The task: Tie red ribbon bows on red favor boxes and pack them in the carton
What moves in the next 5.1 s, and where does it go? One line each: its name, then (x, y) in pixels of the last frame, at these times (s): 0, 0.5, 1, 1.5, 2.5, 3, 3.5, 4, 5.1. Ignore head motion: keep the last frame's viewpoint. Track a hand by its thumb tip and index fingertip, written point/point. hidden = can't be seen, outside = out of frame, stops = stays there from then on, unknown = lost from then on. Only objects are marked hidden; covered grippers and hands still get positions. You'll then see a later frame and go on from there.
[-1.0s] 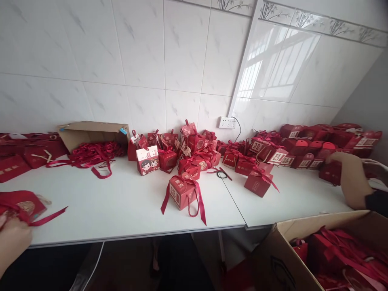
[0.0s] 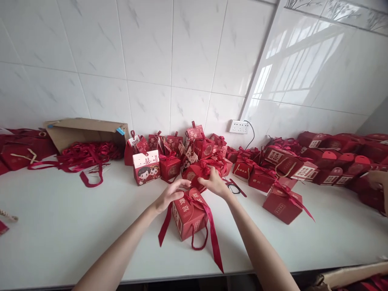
red favor box with white double-happiness label and rope handle: (189, 214) (197, 208) (188, 178) stops
red favor box with round gold emblem and ribbon bow: (196, 175) (218, 168) (186, 205) (187, 206) (189, 202) (190, 203) (188, 205) (189, 207) (189, 201)
left hand: (185, 193)/(191, 185) (194, 217)/(197, 190) (175, 178)/(178, 174) (179, 183)/(178, 184) (183, 186)/(179, 194) (186, 191)/(188, 193) (188, 194)/(186, 197) (188, 190)/(187, 187) (175, 184)/(174, 193)
right hand: (199, 180)/(206, 169) (225, 179)/(238, 162) (201, 207)/(193, 183) (197, 188)/(201, 196) (176, 219)/(173, 208) (182, 218)/(180, 220) (183, 223)/(180, 227) (203, 181)/(208, 193) (199, 188)/(204, 193)

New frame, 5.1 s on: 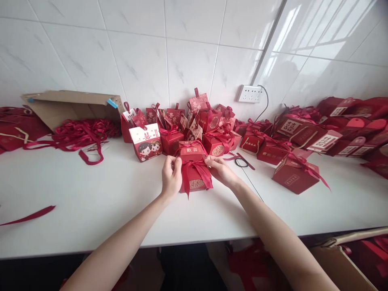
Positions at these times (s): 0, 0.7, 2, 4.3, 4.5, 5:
red favor box with round gold emblem and ribbon bow: (194, 175) (195, 176) (200, 177) (194, 184) (190, 181) (193, 178)
left hand: (178, 159)/(177, 168) (185, 156)/(176, 167) (189, 159)/(182, 167) (193, 163)/(188, 167) (189, 162)/(187, 163) (191, 166)/(192, 168)
right hand: (205, 161)/(210, 167) (207, 156)/(206, 166) (209, 159)/(213, 166) (198, 191)/(192, 192) (193, 189)/(188, 187) (189, 191)/(184, 191)

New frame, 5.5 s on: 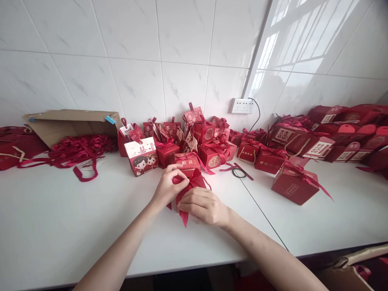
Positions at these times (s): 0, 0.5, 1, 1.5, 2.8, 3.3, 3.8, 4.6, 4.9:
red favor box with round gold emblem and ribbon bow: (191, 191) (191, 193) (190, 193) (189, 193) (199, 192) (180, 189) (197, 186) (191, 178) (192, 178)
left hand: (188, 179)/(187, 181) (180, 173)/(169, 183) (182, 174)/(169, 183) (178, 172)/(169, 184) (177, 178)/(175, 188) (179, 177)/(178, 182) (174, 177)/(172, 185) (179, 182)/(176, 186) (190, 192)/(186, 196)
right hand: (184, 219)/(178, 212) (202, 164)/(209, 178) (201, 173)/(204, 180) (202, 172)/(206, 178) unknown

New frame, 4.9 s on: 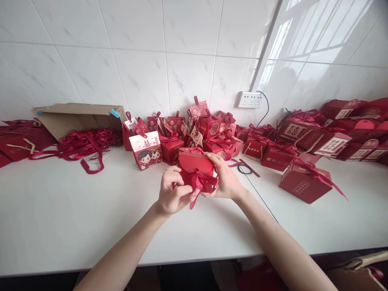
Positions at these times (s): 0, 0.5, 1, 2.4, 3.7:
red favor box with round gold emblem and ribbon bow: (198, 172) (199, 172) (210, 155) hidden hidden
left hand: (196, 186)/(192, 190) (194, 184)/(189, 189) (179, 169)/(174, 178) unknown
right hand: (198, 192)/(207, 154) (199, 192)/(210, 153) (236, 148)/(207, 151) unknown

